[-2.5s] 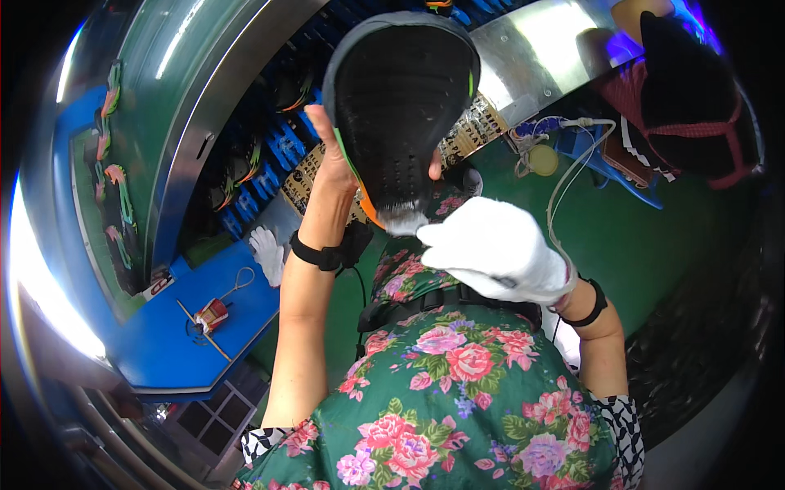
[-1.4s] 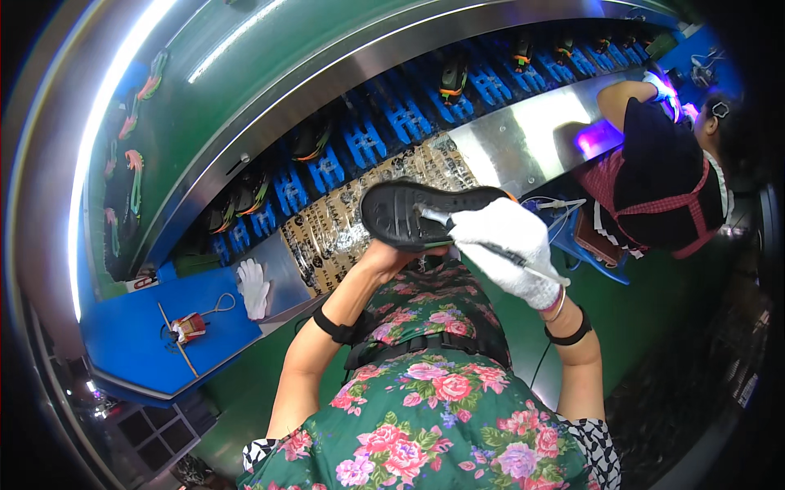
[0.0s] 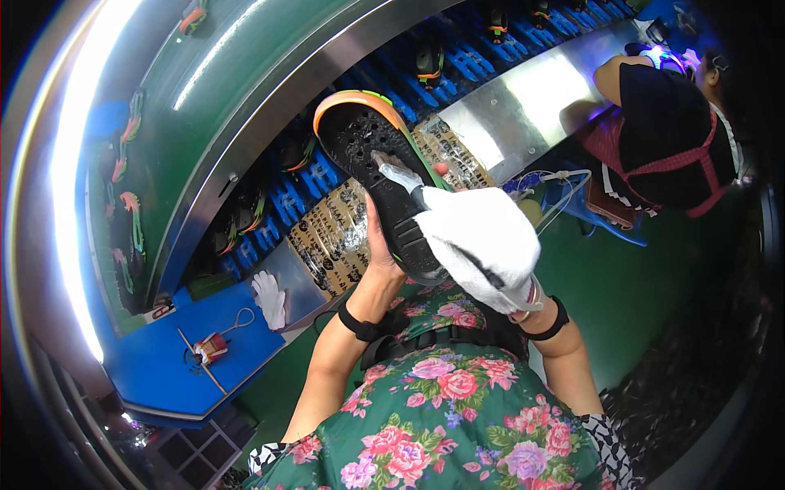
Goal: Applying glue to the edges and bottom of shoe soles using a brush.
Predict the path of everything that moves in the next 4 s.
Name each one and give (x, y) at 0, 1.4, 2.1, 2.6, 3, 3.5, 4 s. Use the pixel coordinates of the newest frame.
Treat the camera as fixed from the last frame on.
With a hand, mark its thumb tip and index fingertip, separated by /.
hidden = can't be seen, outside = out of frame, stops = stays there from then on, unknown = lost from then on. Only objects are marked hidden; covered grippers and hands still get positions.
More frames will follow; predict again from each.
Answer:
black shoe sole with orange and green trim: (386, 181) (355, 158) (414, 158) (411, 152) (420, 189) (316, 186) (247, 244)
glue brush with black handle and tube: (421, 196) (411, 270) (415, 260) (418, 248) (449, 118) (472, 216) (464, 217)
left hand: (357, 190)/(422, 162) (315, 172)/(403, 134) (355, 159)/(421, 152) (356, 156)/(421, 149) (382, 177)/(437, 173) (275, 210)/(335, 166) (217, 280)/(251, 205)
right hand: (437, 250)/(419, 222) (434, 297)/(418, 289) (439, 292)/(418, 280) (440, 271)/(434, 258) (466, 162)/(451, 143) (492, 233)/(493, 224) (475, 219)/(469, 204)

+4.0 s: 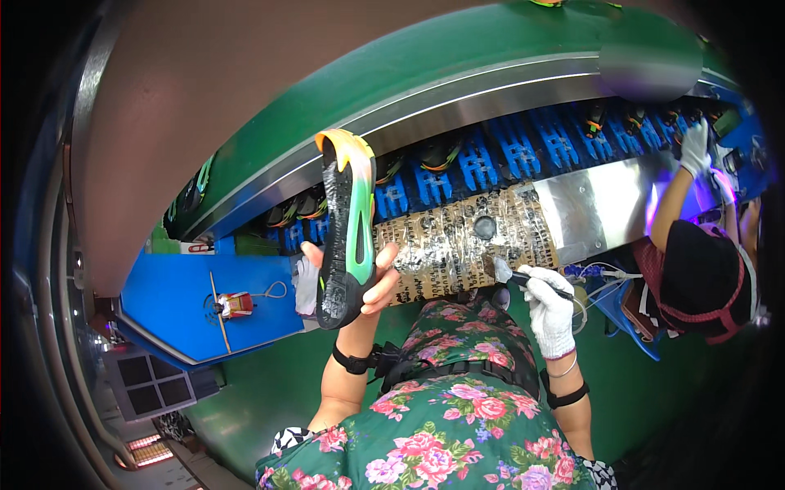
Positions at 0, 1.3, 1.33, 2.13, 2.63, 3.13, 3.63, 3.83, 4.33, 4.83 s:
black shoe sole with orange and green trim: hidden hidden hidden outside outside (458, 15) (493, 232) (511, 238) (509, 238) (505, 241)
glue brush with black handle and tube: (525, 281) (505, 275) (505, 276) (511, 278) (553, 295) (564, 290) (592, 299) (569, 295) (550, 243) (543, 237)
left hand: (301, 249)/(365, 199) (233, 92)/(228, 84) (233, 94)/(229, 86) (421, 7)/outside outside (424, 27)/(420, 21) (478, 222)/(487, 235) (483, 245)/(506, 257) (459, 216)/(523, 213) (456, 224)/(521, 227)
right hand: (533, 286)/(533, 271) (507, 279)/(508, 268) (509, 279)/(510, 268) (514, 281)/(513, 272) (555, 298)/(556, 290) (564, 293)/(564, 279) (596, 313)/(602, 295) (572, 314)/(580, 302) (555, 285)/(560, 270) (538, 290)/(542, 264)

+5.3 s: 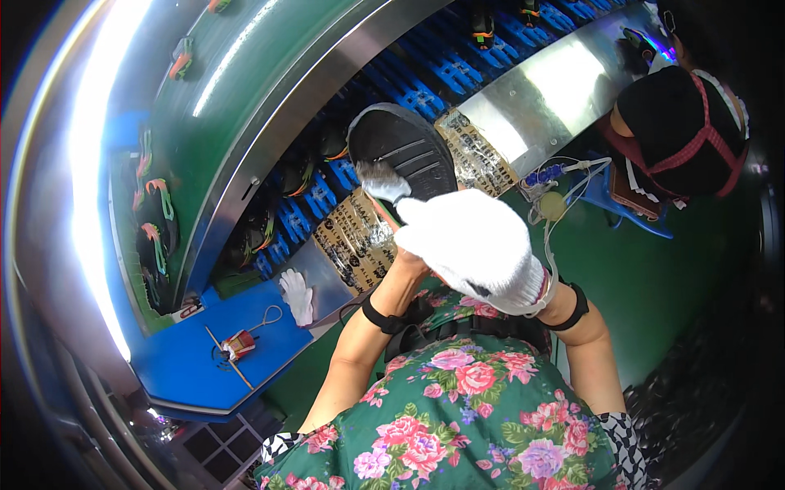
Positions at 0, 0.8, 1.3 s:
black shoe sole with orange and green trim: (407, 165) (391, 167) (385, 159)
glue brush with black handle and tube: (407, 208) (430, 221) (438, 225)
left hand: (385, 204)/(435, 187) (353, 192)/(442, 182) (323, 192)/(436, 171)
right hand: (440, 253)/(410, 235) (454, 246)/(438, 228) (454, 262)/(442, 249)

